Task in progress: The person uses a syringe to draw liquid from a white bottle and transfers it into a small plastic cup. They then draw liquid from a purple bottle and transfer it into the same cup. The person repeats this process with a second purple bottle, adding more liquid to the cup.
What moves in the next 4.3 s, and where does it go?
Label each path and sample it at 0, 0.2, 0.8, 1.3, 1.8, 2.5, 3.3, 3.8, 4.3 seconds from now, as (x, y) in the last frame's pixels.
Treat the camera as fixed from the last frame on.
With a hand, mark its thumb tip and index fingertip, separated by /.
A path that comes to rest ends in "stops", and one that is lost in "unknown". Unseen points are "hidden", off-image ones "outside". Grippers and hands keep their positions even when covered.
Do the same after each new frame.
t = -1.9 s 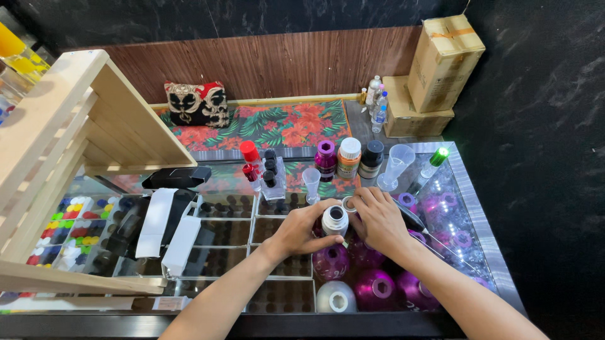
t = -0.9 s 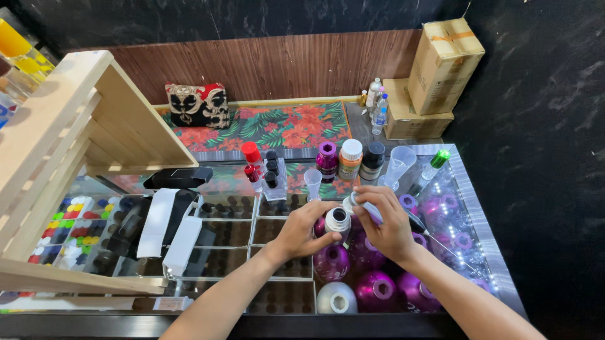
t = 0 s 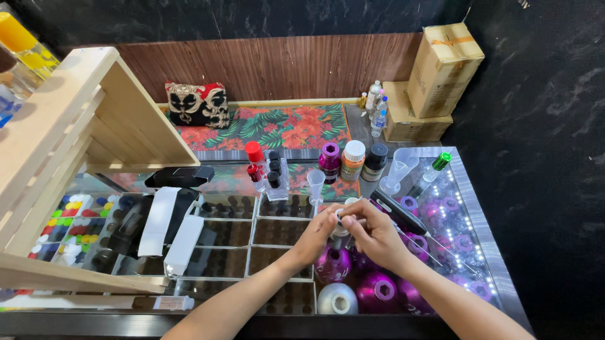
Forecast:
white screw cap with red logo: (352, 202) (352, 202) (352, 202) (352, 202) (352, 202) (362, 198) (345, 221) stops
left hand: (338, 208)/(357, 211) (344, 211)/(357, 221) (341, 212)/(353, 213) (340, 216)/(353, 215) (360, 249)/(353, 220) (359, 248)/(352, 219) (356, 246)/(351, 222) (358, 249)/(352, 222) (360, 249)/(355, 219)
right hand: (348, 219)/(341, 215) (344, 215)/(332, 193) (341, 216)/(325, 207) (344, 214)/(327, 208) (354, 217)/(352, 207) (365, 209)/(368, 195) (342, 232)/(348, 218) (350, 227)/(356, 219) (347, 230)/(347, 202)

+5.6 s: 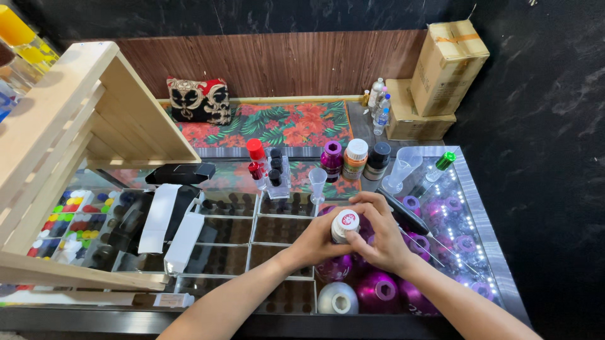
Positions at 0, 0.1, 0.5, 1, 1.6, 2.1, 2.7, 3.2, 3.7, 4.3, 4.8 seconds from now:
white bottle: (342, 230) (343, 231) (342, 229) (347, 209) (344, 206) (338, 191) (338, 191) (327, 185) (315, 172) (311, 161) (311, 161)
white screw cap with red logo: (348, 221) (348, 222) (346, 221) (355, 203) (348, 194) (340, 181) (340, 181) (328, 175) (316, 160) (312, 147) (312, 147)
small clear measuring cup: (318, 185) (318, 185) (318, 185) (318, 185) (318, 185) (315, 195) (336, 208) (356, 208) (362, 206) (362, 208) (359, 203)
left hand: (361, 249)/(358, 218) (357, 246)/(353, 221) (357, 246)/(352, 221) (345, 220)/(337, 197) (330, 199)/(300, 180) (328, 200)/(320, 189) (352, 223)/(337, 202) (339, 204)/(338, 191) (333, 202)/(329, 180) (335, 209)/(324, 184) (335, 208)/(320, 183)
right hand: (346, 231)/(345, 209) (342, 234)/(351, 212) (340, 235)/(342, 209) (349, 214)/(354, 186) (341, 222)/(345, 190) (348, 214)/(352, 210) (349, 233)/(342, 200) (347, 219)/(347, 211) (351, 213)/(348, 201) (349, 212)/(349, 199) (343, 213)/(353, 194)

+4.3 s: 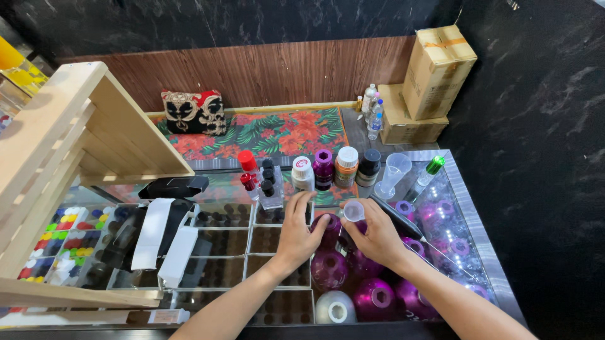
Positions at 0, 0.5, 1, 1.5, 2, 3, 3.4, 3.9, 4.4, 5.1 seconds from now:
small clear measuring cup: (354, 215) (351, 210) (346, 208) (338, 217) (313, 215) (308, 214) (311, 221) (315, 222) (306, 217) (310, 214)
large clear measuring cup: (392, 175) (392, 175) (392, 175) (392, 175) (392, 175) (375, 195) (339, 212) (341, 210) (334, 208) (342, 201)
small clear plastic funnel: hidden hidden hidden hidden hidden (383, 188) (348, 203) (355, 199) (391, 188) (385, 195)
left hand: (328, 217)/(316, 193) (328, 216)/(312, 191) (329, 218)/(315, 193) (345, 228)/(336, 207) (322, 219)/(323, 208) (330, 215)/(327, 206) (342, 227)/(330, 208) (343, 224)/(332, 213) (337, 221)/(325, 206) (324, 218)/(329, 201)
right hand: (341, 219)/(341, 206) (336, 221)/(344, 201) (336, 220)/(344, 200) (341, 230)/(340, 206) (379, 189)/(413, 174) (363, 201)/(398, 183) (344, 219)/(348, 209) (355, 208)/(361, 207) (382, 183)/(386, 182) (341, 213)/(350, 194)

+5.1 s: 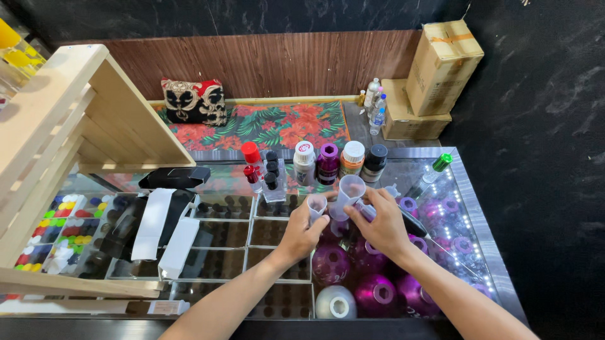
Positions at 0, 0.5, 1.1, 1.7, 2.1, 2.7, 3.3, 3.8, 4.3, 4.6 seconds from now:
small clear measuring cup: (315, 210) (331, 219) (360, 217) (372, 190) stops
large clear measuring cup: (347, 196) (345, 191) (334, 197) (330, 204) (336, 204) (336, 208) stops
left hand: (329, 214)/(334, 197) (338, 223)/(335, 218) (336, 215)/(322, 188) (332, 210)/(328, 184) (340, 216)/(335, 186) (342, 219)/(339, 193) stops
right hand: (346, 209)/(356, 190) (344, 225)/(351, 203) (360, 214)/(351, 200) (367, 195)/(372, 174) (374, 191)/(376, 171) (380, 185)/(376, 173) stops

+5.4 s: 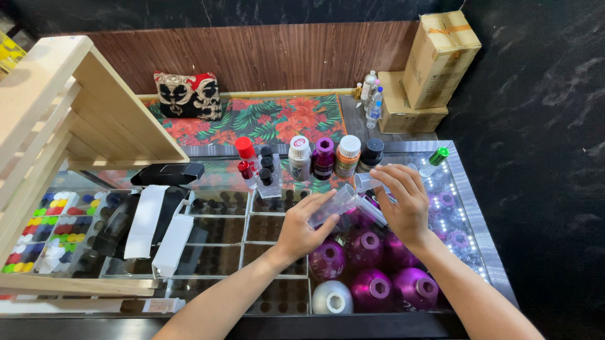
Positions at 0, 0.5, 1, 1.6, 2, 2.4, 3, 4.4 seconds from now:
small clear measuring cup: (371, 182) (369, 184) (363, 190) (365, 190) (386, 178) (356, 194) (355, 194) (324, 198)
large clear measuring cup: (334, 205) (333, 205) (333, 205) (333, 206) (327, 197) (321, 190) (316, 184) (303, 177)
left hand: (338, 215)/(337, 192) (338, 216)/(337, 192) (339, 216)/(336, 192) (340, 216)/(336, 191) (332, 208)/(320, 182) (329, 204)/(314, 176) (318, 205)/(309, 200) (325, 216)/(317, 208)
right hand: (377, 180)/(371, 171) (375, 180)/(368, 173) (373, 182)/(361, 183) (374, 181)/(361, 181) (373, 183)/(391, 168) (349, 202)/(360, 181) (350, 203)/(355, 181) (337, 204)/(332, 182)

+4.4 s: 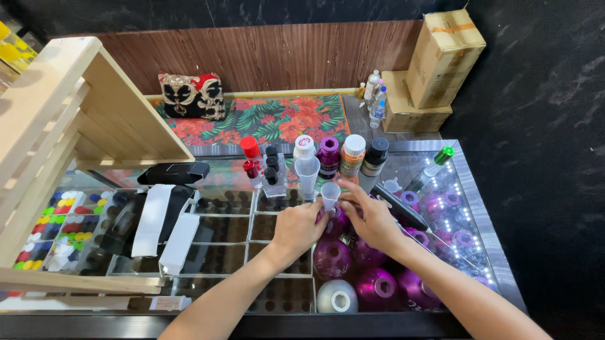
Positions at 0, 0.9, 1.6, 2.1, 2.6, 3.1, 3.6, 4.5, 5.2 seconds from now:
small clear measuring cup: (330, 197) (336, 180) stops
purple bottle with dark label: (328, 159) (354, 191) (358, 199) (350, 212) stops
purple bottle cap: (329, 144) (359, 180) (361, 189) (353, 204) (354, 204) (354, 203) (354, 202) (371, 185) (352, 191)
left hand: (329, 215)/(322, 207) (322, 210)/(319, 206) (342, 219)/(332, 203) (356, 235)/(346, 199) (354, 235)/(349, 200) (356, 234)/(351, 198) (354, 234)/(350, 197) stops
right hand: (342, 203)/(337, 182) (356, 191)/(361, 186) (354, 199)/(361, 175) (345, 213)/(354, 189) (353, 210)/(346, 191) (345, 215)/(357, 183) (356, 212)/(359, 179) (371, 195)/(374, 181) (373, 211)/(385, 205)

